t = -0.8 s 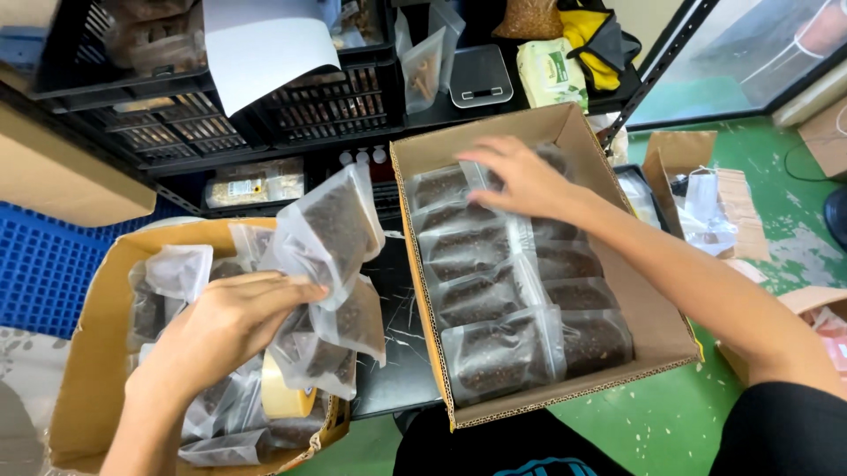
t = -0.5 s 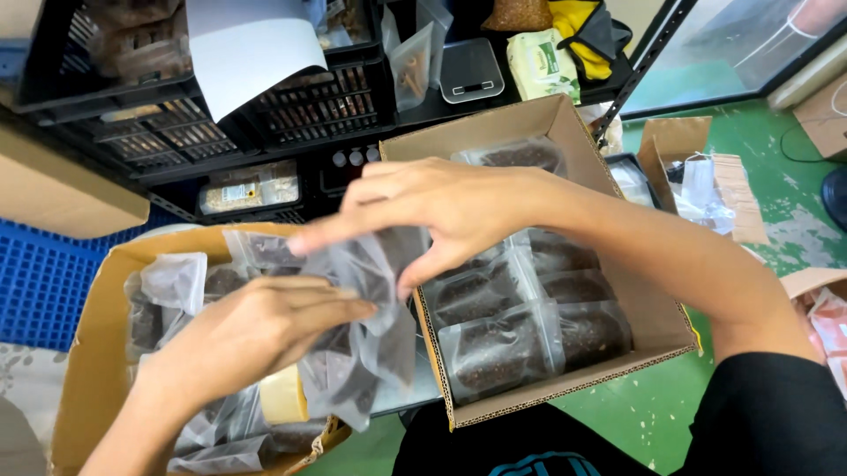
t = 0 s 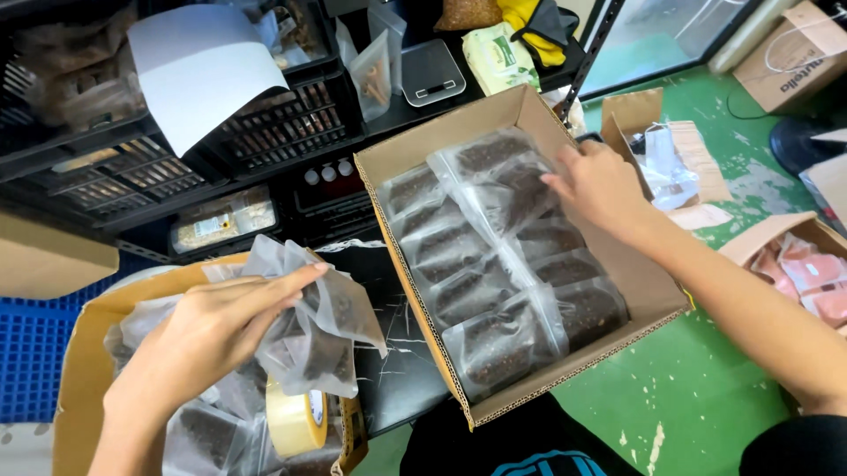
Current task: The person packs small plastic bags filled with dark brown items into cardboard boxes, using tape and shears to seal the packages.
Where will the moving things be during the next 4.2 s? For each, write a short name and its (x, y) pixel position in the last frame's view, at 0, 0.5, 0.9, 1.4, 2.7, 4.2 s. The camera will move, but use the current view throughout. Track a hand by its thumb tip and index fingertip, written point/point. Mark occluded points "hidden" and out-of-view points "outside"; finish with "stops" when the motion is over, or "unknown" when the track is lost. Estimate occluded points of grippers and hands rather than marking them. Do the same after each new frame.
clear bag of dark brown items: (344, 307) (362, 298) (403, 307) (536, 250) (530, 217) (530, 217)
clear bag of dark brown items: (312, 354) (326, 355) (343, 360) (348, 302) (562, 255) (552, 260)
clear bag of dark brown items: (275, 271) (291, 267) (326, 260) (303, 229) (389, 273) (549, 298)
left hand: (287, 312)/(316, 261) (306, 308)/(323, 290) (332, 317)/(347, 308) (294, 268)/(305, 268) (347, 237)/(358, 214) (533, 264)/(564, 268)
right hand: (540, 185)/(556, 163) (483, 232)/(458, 200) (416, 332)/(394, 277) (571, 238)/(595, 230) (561, 248)/(568, 204) (567, 280)/(520, 182)

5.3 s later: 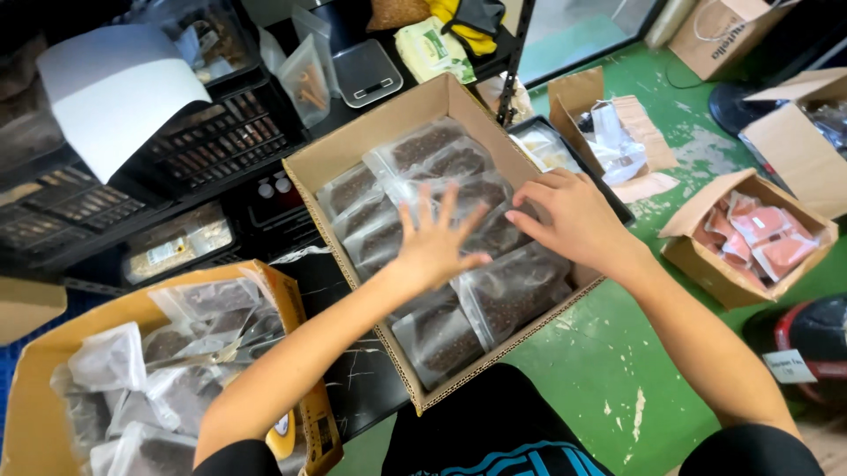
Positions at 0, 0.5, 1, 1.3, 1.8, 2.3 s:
clear bag of dark brown items: hidden (191, 418) (191, 418) (186, 453) (198, 451) outside
left hand: (497, 270)/(492, 220) (402, 277)/(378, 232) (173, 466)/(131, 475) (153, 445)/(143, 458) (163, 458)/outside outside
right hand: (512, 216)/(520, 207) (328, 241)/(331, 233) (192, 399)/(189, 387) (172, 430)/(150, 422) (197, 452)/(191, 428) outside/(116, 467)

